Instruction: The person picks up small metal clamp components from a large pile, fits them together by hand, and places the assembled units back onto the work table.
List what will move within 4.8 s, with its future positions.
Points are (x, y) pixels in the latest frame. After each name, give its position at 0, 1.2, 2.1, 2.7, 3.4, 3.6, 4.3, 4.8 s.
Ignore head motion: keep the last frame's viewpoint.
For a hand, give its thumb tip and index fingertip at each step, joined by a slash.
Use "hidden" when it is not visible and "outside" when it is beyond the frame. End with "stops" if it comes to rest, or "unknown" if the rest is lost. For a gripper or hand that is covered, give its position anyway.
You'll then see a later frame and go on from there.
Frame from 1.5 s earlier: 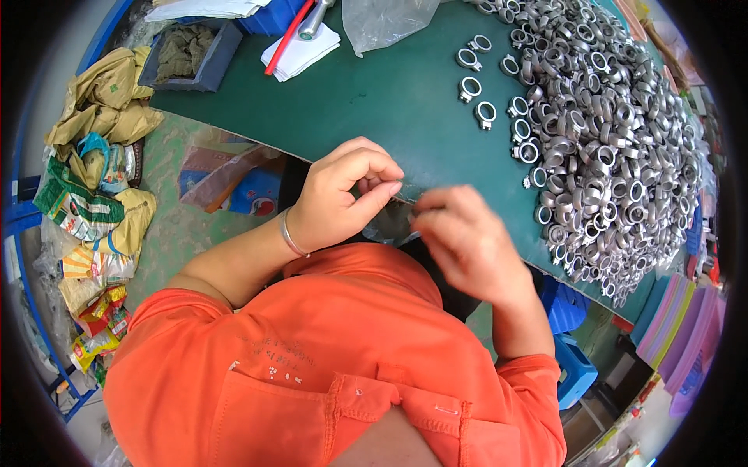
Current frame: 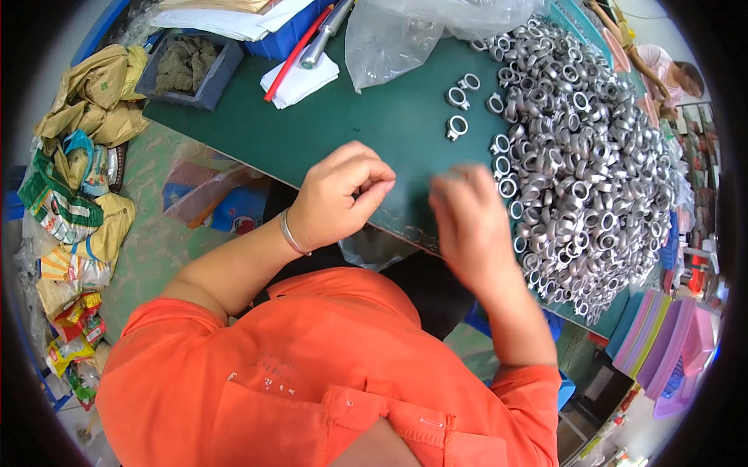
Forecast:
silver ring clamp: (457, 126) (444, 239) (414, 260) hidden hidden hidden hidden hidden
silver ring clamp: (457, 98) (457, 98) (457, 98) (457, 98) (410, 257) (398, 245) hidden hidden
silver ring clamp: (470, 82) (470, 82) (470, 82) (470, 82) (470, 82) (470, 82) (416, 239) hidden
left hand: (385, 180)/(387, 177) (417, 245)/(423, 236) (396, 251)/(410, 238) (386, 253)/(393, 244) (390, 257)/(396, 252) (382, 239)/(387, 236) (401, 233)/(411, 229) (380, 249)/(392, 253)
right hand: (437, 199)/(440, 179) (435, 249)/(445, 244) (405, 269)/(432, 252) (427, 238)/(431, 230) (412, 266)/(414, 251) (424, 258)/(416, 244) (415, 239)/(416, 232) (399, 283)/(399, 271)

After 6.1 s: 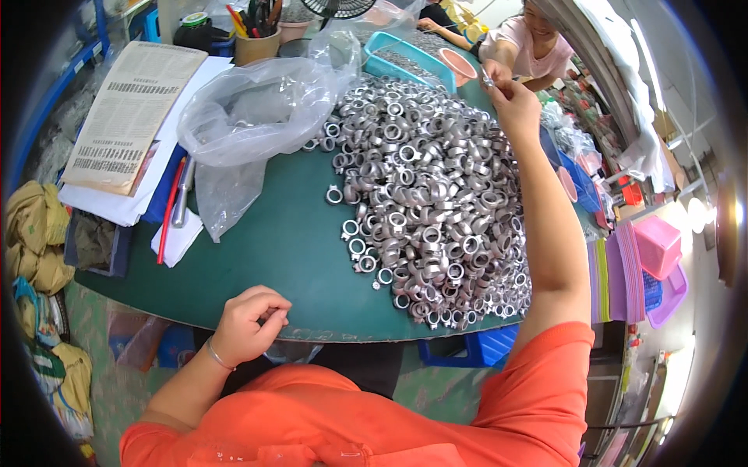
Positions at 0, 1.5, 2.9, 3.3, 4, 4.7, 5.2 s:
silver horned bull-head piece: (487, 79) (306, 306) (316, 302) (314, 306) (316, 302) (316, 318) (407, 247)
left hand: (279, 311)/(285, 308) (292, 298)/(299, 292) (299, 306)/(303, 304) (299, 305)/(302, 305) (299, 309)/(304, 305) (294, 306)/(297, 301) (303, 312)/(302, 301)
right hand: (488, 88)/(495, 88) (320, 313)/(325, 304) (328, 308)/(332, 300) (326, 309)/(331, 301) (326, 311)/(332, 302) (328, 315)/(335, 312) (431, 241)/(436, 232)

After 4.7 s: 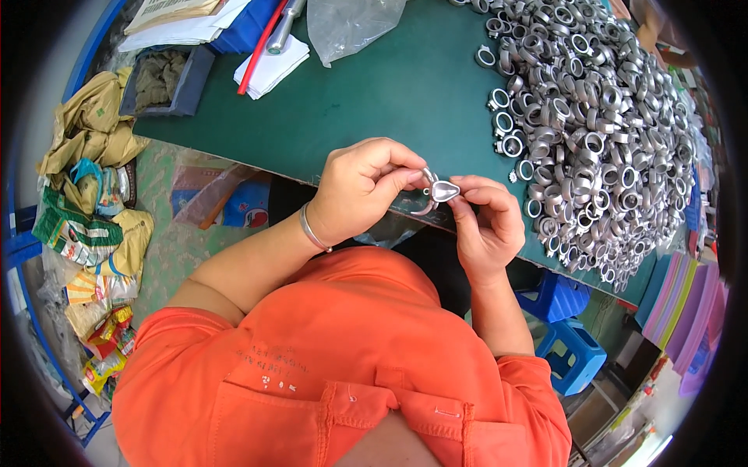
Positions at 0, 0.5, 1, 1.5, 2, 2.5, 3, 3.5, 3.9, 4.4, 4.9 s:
silver horned bull-head piece: (441, 191) (595, 138) hidden (677, 67) hidden hidden hidden hidden hidden hidden hidden
silver ring clamp: hidden hidden hidden hidden hidden hidden hidden (470, 167) (474, 167) (441, 222) (408, 235)
silver ring clamp: hidden hidden hidden hidden hidden hidden (438, 145) (419, 151) stops
left hand: (411, 171)/(416, 166) (418, 182)/(421, 169) (412, 181)/(415, 180) (422, 179)/(425, 175) (415, 175)/(419, 175) (421, 174)/(426, 163) (437, 164)/(441, 101) (414, 162)/(423, 139) (406, 183)/(415, 172) (419, 226)/(431, 202) (400, 250)/(410, 221)
right hand: (449, 195)/(461, 192) (606, 150)/(619, 141) unknown

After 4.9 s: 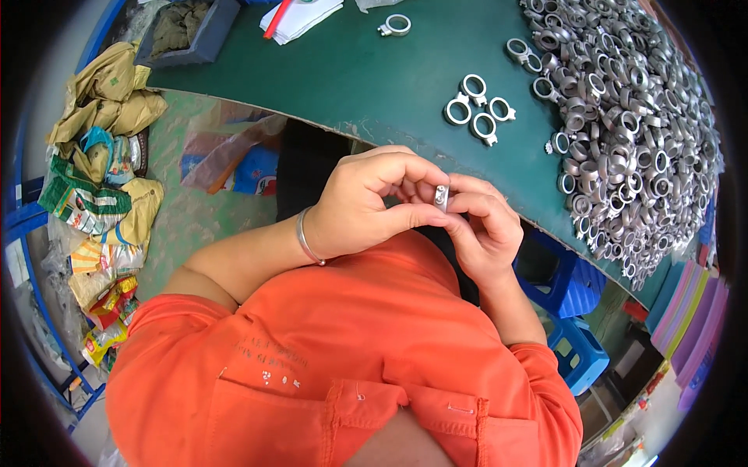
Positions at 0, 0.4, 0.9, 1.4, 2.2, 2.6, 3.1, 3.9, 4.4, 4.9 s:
silver ring clamp: (484, 126) (484, 126) (484, 126) (441, 177) (438, 178) (441, 184) hidden hidden hidden hidden
silver ring clamp: (458, 111) (458, 111) (458, 111) (458, 111) (458, 111) (458, 111) (455, 111) (430, 199) hidden hidden
silver ring clamp: (500, 110) (500, 110) (500, 110) (500, 110) (500, 110) (500, 110) (500, 110) (500, 110) (493, 122) (447, 177)
left hand: (430, 214)/(444, 182) (424, 217)/(436, 206) (402, 206)/(414, 191) (427, 181)/(440, 161) (414, 172)/(429, 163) (412, 181)/(425, 173) (416, 177)/(425, 168) (408, 195)/(413, 192) (423, 176)/(427, 168) (429, 191)/(435, 179)
right hand: (438, 210)/(447, 201) (447, 206)/(441, 181) (472, 171)/(476, 161) (447, 200)/(447, 183) (448, 192)/(462, 187) (449, 200)/(463, 197) (454, 137)/(459, 123) (433, 214)/(432, 197) (484, 141)/(493, 135) (443, 191)/(449, 181)

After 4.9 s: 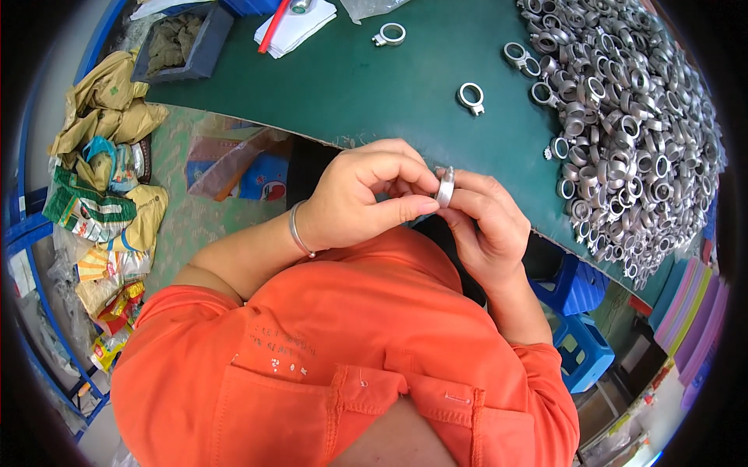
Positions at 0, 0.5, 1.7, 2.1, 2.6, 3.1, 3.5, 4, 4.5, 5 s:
silver ring clamp: (445, 189) (430, 216) hidden hidden hidden hidden hidden hidden hidden hidden
silver ring clamp: (471, 96) (471, 96) (458, 164) (452, 183) (437, 215) hidden hidden hidden hidden hidden
silver ring clamp: (390, 34) (390, 34) (390, 34) (390, 34) (390, 34) (455, 152) (451, 175) hidden hidden hidden
silver ring clamp: (514, 53) (514, 53) (514, 53) (514, 53) (514, 53) (514, 53) (514, 53) (514, 53) (514, 53) (453, 159)
left hand: (428, 202)/(434, 190) (404, 202)/(411, 202) (443, 161)/(452, 149) (434, 170)/(449, 163) (414, 219)/(420, 207) (423, 177)/(429, 172) (436, 188)/(437, 178) (399, 188)/(405, 182) (418, 156)/(433, 135) (436, 155)/(439, 158)
right hand: (442, 200)/(448, 191) (436, 231)/(434, 220) (455, 178)/(481, 174) (440, 199)/(453, 185) (435, 231)/(446, 222) (457, 169)/(464, 163) (461, 180)/(464, 168) (471, 176)/(461, 159) (496, 152)/(485, 114) (447, 177)/(463, 167)

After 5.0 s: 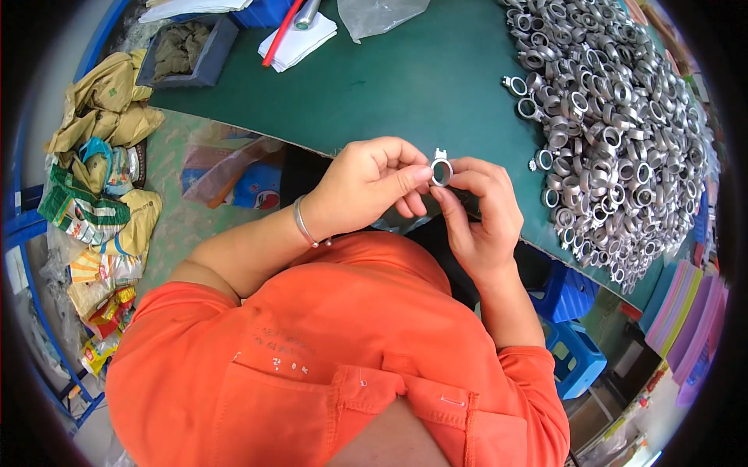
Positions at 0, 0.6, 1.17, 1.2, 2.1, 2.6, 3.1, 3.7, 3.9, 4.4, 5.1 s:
silver ring clamp: hidden hidden hidden hidden hidden (482, 156) (465, 169) (444, 182) (438, 178) hidden hidden
left hand: (424, 167)/(428, 170) (421, 162)/(436, 180) (426, 175)/(433, 171) (426, 176)/(432, 171) (413, 211)/(414, 207) (408, 196)/(413, 191) (433, 181)/(444, 169) (428, 176)/(436, 169) (431, 164)/(437, 153) outside (430, 172)/(443, 155)
right hand: (435, 188)/(450, 178) (438, 188)/(472, 188) (444, 185)/(469, 167) (446, 185)/(469, 165) (493, 113)/(501, 80) (487, 171)/(496, 151) (460, 185)/(471, 179) (444, 200)/(477, 190) (457, 192)/(468, 188) (467, 178)/(473, 166) (458, 189)/(469, 163)

